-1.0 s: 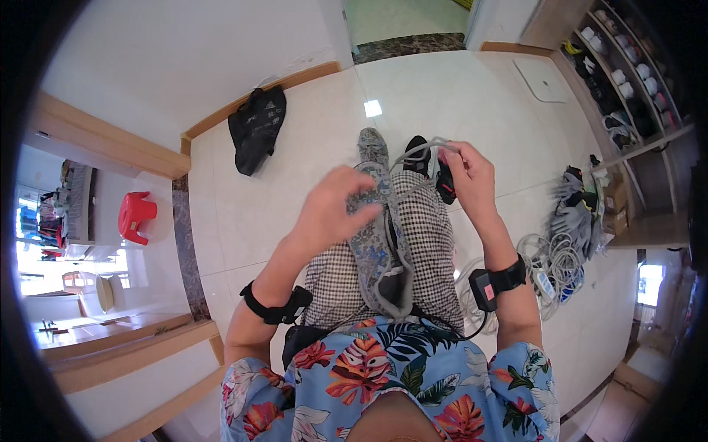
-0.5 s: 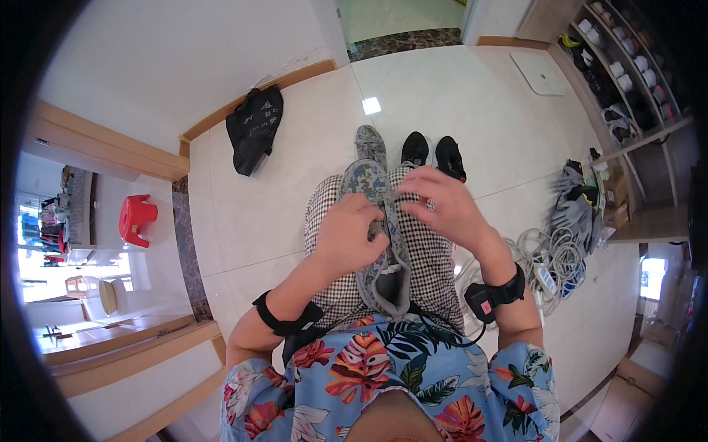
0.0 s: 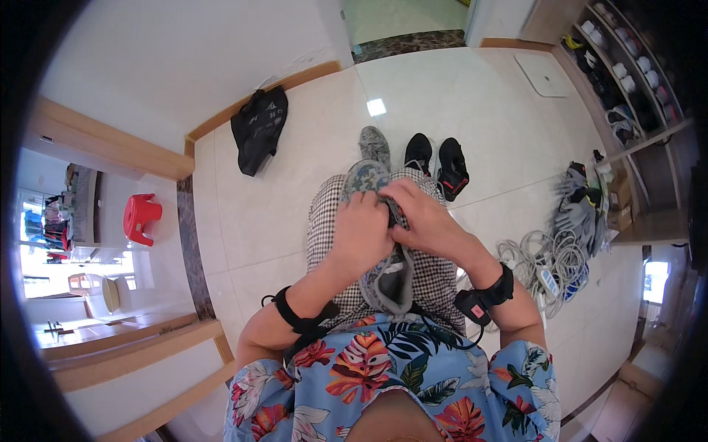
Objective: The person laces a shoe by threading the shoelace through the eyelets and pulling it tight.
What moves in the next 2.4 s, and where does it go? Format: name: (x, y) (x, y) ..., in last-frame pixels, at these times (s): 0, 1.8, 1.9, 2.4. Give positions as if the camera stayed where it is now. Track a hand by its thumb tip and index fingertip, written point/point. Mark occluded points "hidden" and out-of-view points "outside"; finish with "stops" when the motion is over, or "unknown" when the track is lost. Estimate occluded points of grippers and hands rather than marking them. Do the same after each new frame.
gray shoelace: (389, 204) (385, 212) (384, 211) (397, 185)
left hand: (385, 230)/(380, 217) (378, 216)/(374, 217) (378, 215)/(374, 215) (368, 211)/(370, 196)
right hand: (395, 232)/(386, 195) (387, 219)/(383, 210) (389, 217)/(384, 209) (415, 188)/(412, 181)

